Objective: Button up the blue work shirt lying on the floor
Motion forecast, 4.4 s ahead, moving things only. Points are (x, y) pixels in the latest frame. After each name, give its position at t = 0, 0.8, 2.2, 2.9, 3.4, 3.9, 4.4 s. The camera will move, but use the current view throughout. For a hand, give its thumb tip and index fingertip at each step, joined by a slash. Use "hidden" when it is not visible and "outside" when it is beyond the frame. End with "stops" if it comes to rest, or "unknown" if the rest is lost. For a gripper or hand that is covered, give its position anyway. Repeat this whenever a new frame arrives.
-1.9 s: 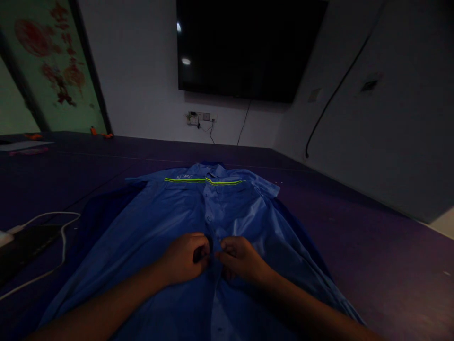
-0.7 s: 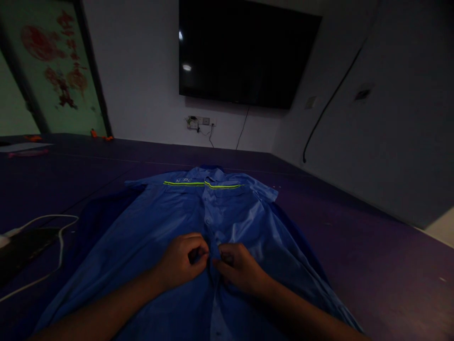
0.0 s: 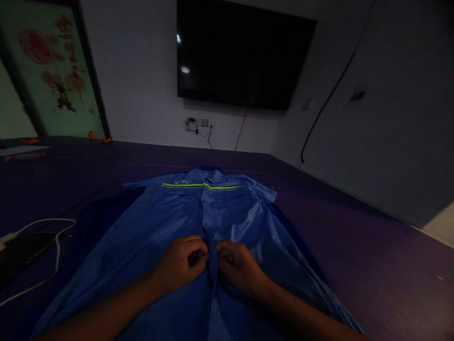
left hand: (203, 258)/(205, 263) (203, 257)/(205, 264) (204, 255)/(205, 262) (205, 257)/(203, 265) (208, 258)/(206, 261) (208, 264)/(206, 264) (214, 263)/(193, 273)

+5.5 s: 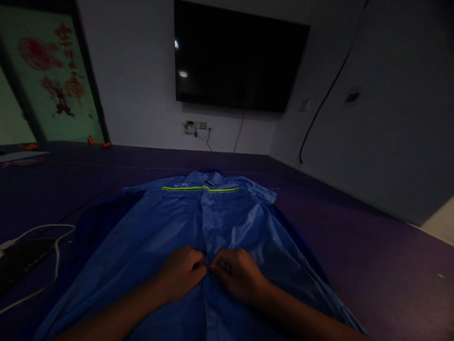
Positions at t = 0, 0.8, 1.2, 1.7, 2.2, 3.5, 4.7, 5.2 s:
left hand: (204, 264)/(197, 280) (203, 264)/(195, 280) (203, 264)/(194, 275) (209, 255)/(200, 269) (209, 255)/(201, 275) (209, 254)/(203, 270) (211, 257)/(203, 272) (205, 259)/(202, 272)

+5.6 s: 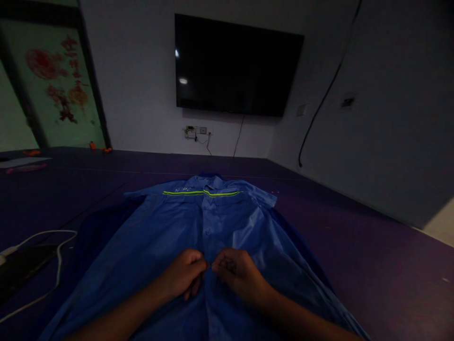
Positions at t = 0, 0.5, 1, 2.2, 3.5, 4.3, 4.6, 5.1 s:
left hand: (207, 264)/(204, 277) (205, 266)/(204, 276) (204, 270)/(204, 278) (207, 269)/(203, 279) (206, 273)/(203, 278) (204, 278)/(198, 282) (203, 278)/(196, 284) (204, 274)/(196, 283)

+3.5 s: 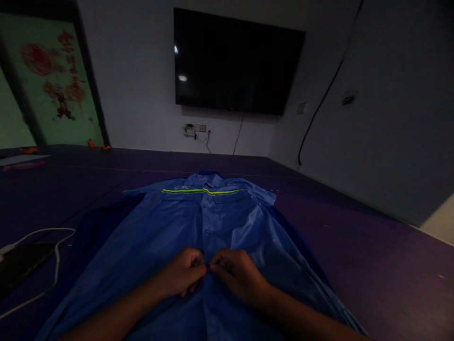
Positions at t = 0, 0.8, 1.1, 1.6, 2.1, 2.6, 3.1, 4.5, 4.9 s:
left hand: (205, 270)/(203, 275) (204, 275)/(197, 279) (203, 275)/(196, 282) (203, 272)/(196, 280) (203, 269)/(198, 279) (204, 268)/(196, 279) (204, 323)/(214, 322) (210, 337)/outside (210, 332)/(204, 333)
right hand: (212, 269)/(210, 271) (214, 266)/(213, 270) (211, 265)/(214, 270) (213, 264)/(213, 268) (218, 270)/(215, 273) (215, 267)/(212, 273) (212, 290)/(228, 297) (222, 260)/(230, 273) (220, 260)/(229, 274)

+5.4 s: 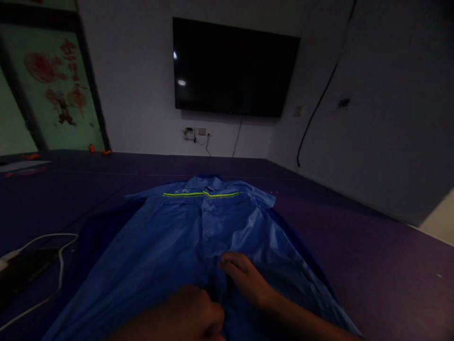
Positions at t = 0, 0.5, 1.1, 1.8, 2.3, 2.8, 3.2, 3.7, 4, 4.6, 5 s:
left hand: (220, 337)/outside (210, 252)/(197, 263) (228, 264)/(213, 275) (221, 269)/(211, 282) (214, 258)/(208, 274) (211, 279)/(207, 280) (210, 271)/(211, 273) (208, 268)/(210, 271) (208, 269)/(210, 270) (209, 272)/(206, 283) (210, 269)/(205, 280)
right hand: (219, 264)/(229, 277) (222, 254)/(228, 267) (225, 246)/(225, 257) (223, 248)/(221, 268) (215, 263)/(215, 269) (215, 263)/(215, 268) (217, 259)/(216, 270) (216, 260)/(216, 264) (213, 266)/(211, 265) (215, 266)/(212, 266) (216, 260)/(215, 267)

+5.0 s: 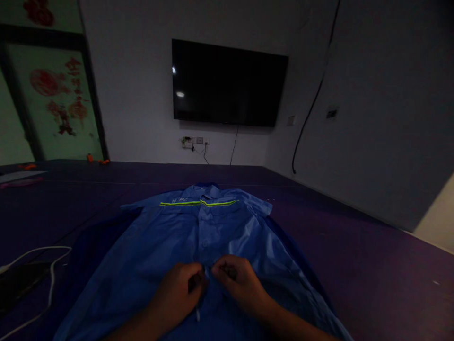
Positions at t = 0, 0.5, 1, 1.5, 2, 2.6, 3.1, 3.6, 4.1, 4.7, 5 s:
left hand: (206, 281)/(201, 293) (206, 287)/(203, 293) (204, 285)/(204, 296) (205, 283)/(198, 292) (204, 283)/(201, 294) (201, 285)/(200, 296) (202, 287)/(200, 298) (199, 290)/(201, 300) (200, 290)/(205, 297) (201, 290)/(216, 286) (198, 290)/(214, 288)
right hand: (212, 271)/(212, 278) (210, 277)/(208, 277) (208, 280)/(213, 278) (211, 273)/(210, 278) (209, 279)/(211, 278) (209, 284)/(212, 279) (209, 288)/(212, 281) (207, 294)/(212, 285) stops

